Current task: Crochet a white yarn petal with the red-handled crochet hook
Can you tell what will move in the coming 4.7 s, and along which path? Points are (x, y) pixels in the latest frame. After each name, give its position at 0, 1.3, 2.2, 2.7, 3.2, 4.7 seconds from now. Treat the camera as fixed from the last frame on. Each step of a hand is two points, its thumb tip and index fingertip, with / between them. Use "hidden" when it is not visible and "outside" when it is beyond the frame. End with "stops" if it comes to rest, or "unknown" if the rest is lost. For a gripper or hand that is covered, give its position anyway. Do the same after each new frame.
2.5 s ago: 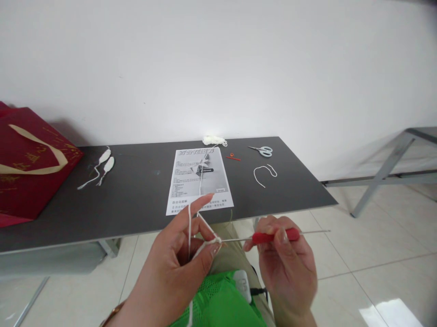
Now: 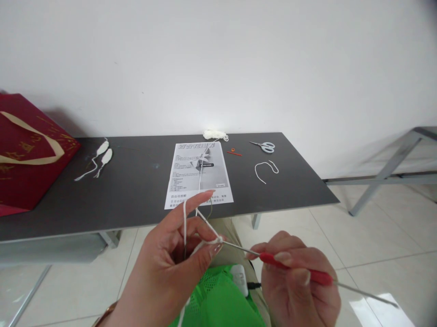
red-handled crochet hook: (295, 268) (298, 265) (288, 296) (276, 260) (276, 272) (277, 222)
white yarn crochet piece: (212, 243) (213, 244) (211, 237) (214, 239) (214, 243) (214, 291)
left hand: (226, 235)/(210, 194) (228, 237)/(216, 199) (227, 228)/(213, 194) (232, 233)/(217, 196) (233, 242)/(226, 204) (245, 269)/(235, 213)
right hand: (301, 268)/(283, 262) (305, 262)/(287, 259) (269, 294)/(263, 276) (266, 258)/(264, 253) (266, 271)/(262, 271) (278, 200)/(272, 223)

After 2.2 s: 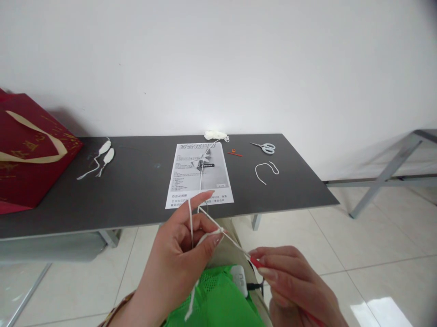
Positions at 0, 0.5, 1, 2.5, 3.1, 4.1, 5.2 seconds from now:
red-handled crochet hook: (287, 292) (276, 259) (276, 270) (277, 221) (259, 224) (244, 239) (348, 326)
white yarn crochet piece: (212, 235) (215, 238) (215, 242) (215, 288) (217, 292) (216, 296) (220, 301)
left hand: (228, 227)/(214, 193) (233, 231)/(218, 195) (233, 240)/(227, 204) (245, 266)/(236, 212) (246, 273)/(241, 214) (246, 266)/(235, 206) (248, 269)/(235, 211)
right hand: (268, 291)/(263, 273) (265, 256)/(264, 251) (266, 269)/(262, 269) (278, 200)/(272, 223) (259, 202)/(259, 227) (248, 228)/(242, 232) outside

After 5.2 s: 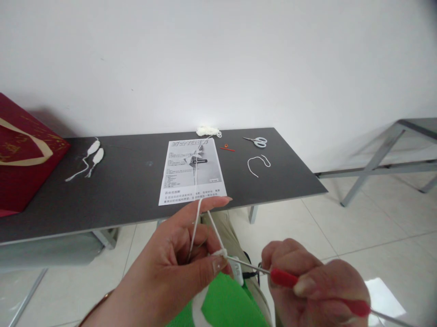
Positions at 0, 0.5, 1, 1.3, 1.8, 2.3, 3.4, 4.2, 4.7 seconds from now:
red-handled crochet hook: (318, 292) (286, 296) (263, 299) (275, 278) (253, 263) (252, 284) (265, 270) (271, 255) (260, 265)
white yarn crochet piece: (206, 283) (211, 265) (208, 251) (206, 251) (209, 259) (211, 265) (220, 227) (211, 229) (209, 230)
left hand: (233, 252)/(223, 201) (229, 253)/(221, 204) (222, 241)/(211, 194) (222, 235)/(211, 191) (219, 242)/(228, 205) (218, 253)/(233, 208) (218, 222)/(205, 193) (206, 225)/(199, 194) (209, 221)/(190, 188)

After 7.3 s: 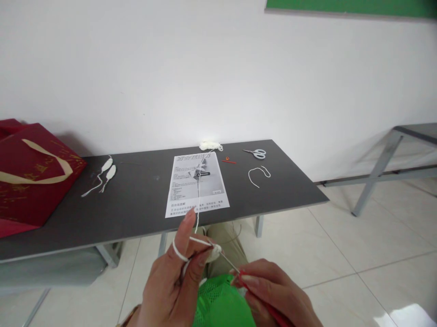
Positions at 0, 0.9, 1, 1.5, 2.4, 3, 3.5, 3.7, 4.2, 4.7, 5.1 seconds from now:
red-handled crochet hook: (266, 304) (268, 259) (270, 259) (277, 262) (274, 288) (265, 282) (259, 277) (236, 298) (264, 280) (281, 281) (297, 307)
white yarn crochet piece: (212, 253) (209, 261) (209, 262) (212, 275) (208, 277) (210, 268) (211, 257) (213, 261) (214, 276) (214, 290) (210, 302)
left hand: (205, 249)/(190, 211) (208, 253)/(199, 207) (208, 255)/(200, 207) (210, 265)/(207, 212) (206, 264)/(193, 208) (211, 257)/(190, 210) (215, 249)/(187, 206) (214, 250)/(192, 206) (216, 265)/(206, 208) (215, 280)/(209, 212) (216, 295)/(216, 220)
right hand: (244, 292)/(246, 279) (262, 257)/(258, 253) (265, 258)/(260, 253) (273, 264)/(268, 258) (267, 288)/(262, 278) unknown

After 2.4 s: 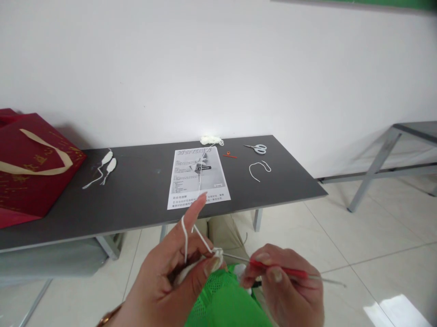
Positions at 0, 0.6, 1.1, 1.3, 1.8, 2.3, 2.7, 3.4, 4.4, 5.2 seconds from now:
red-handled crochet hook: (279, 269) (270, 264) (263, 260) (240, 281) (268, 263) (285, 263) (300, 285) (291, 256) (267, 240) (242, 255)
white yarn crochet piece: (214, 260) (215, 253) (215, 244) (218, 247) (220, 259) (220, 272) (218, 281) (220, 284) (220, 245) (223, 232)
left hand: (213, 248)/(198, 197) (217, 242)/(194, 199) (220, 236)/(191, 196) (220, 235)/(196, 196) (222, 249)/(210, 198) (222, 261)/(213, 201) (224, 275)/(220, 208) (226, 276)/(226, 213) (228, 237)/(224, 203) (231, 226)/(217, 196)

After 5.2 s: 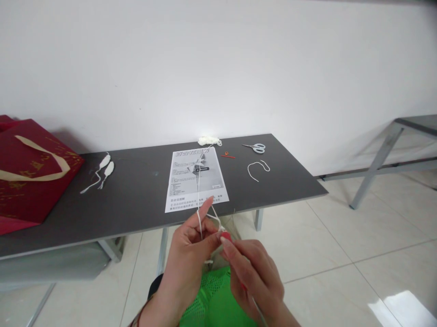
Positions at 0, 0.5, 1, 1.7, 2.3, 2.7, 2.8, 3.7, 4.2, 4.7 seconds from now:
red-handled crochet hook: (238, 260) (260, 250) (271, 245) (281, 266) (279, 260) (276, 257) (276, 257) (283, 258) (283, 267) (284, 279)
white yarn crochet piece: (218, 236) (218, 247) (211, 250) (205, 263) (205, 272) stops
left hand: (226, 230)/(213, 199) (228, 246)/(227, 207) (221, 250)/(224, 209) (212, 268)/(226, 221) (211, 283)/(229, 234) (215, 277)/(227, 231) (215, 277)/(227, 230) (208, 285)/(219, 246) (214, 278)/(212, 274) (216, 274)/(213, 275)
right hand: (232, 263)/(227, 244) (255, 252)/(251, 244) (268, 247)/(263, 242) (279, 268)/(262, 268) (271, 271)/(263, 265) (268, 264)/(261, 258) (269, 263)/(262, 257) (275, 262)/(268, 257) (274, 272)/(264, 265) (271, 285)/(260, 275)

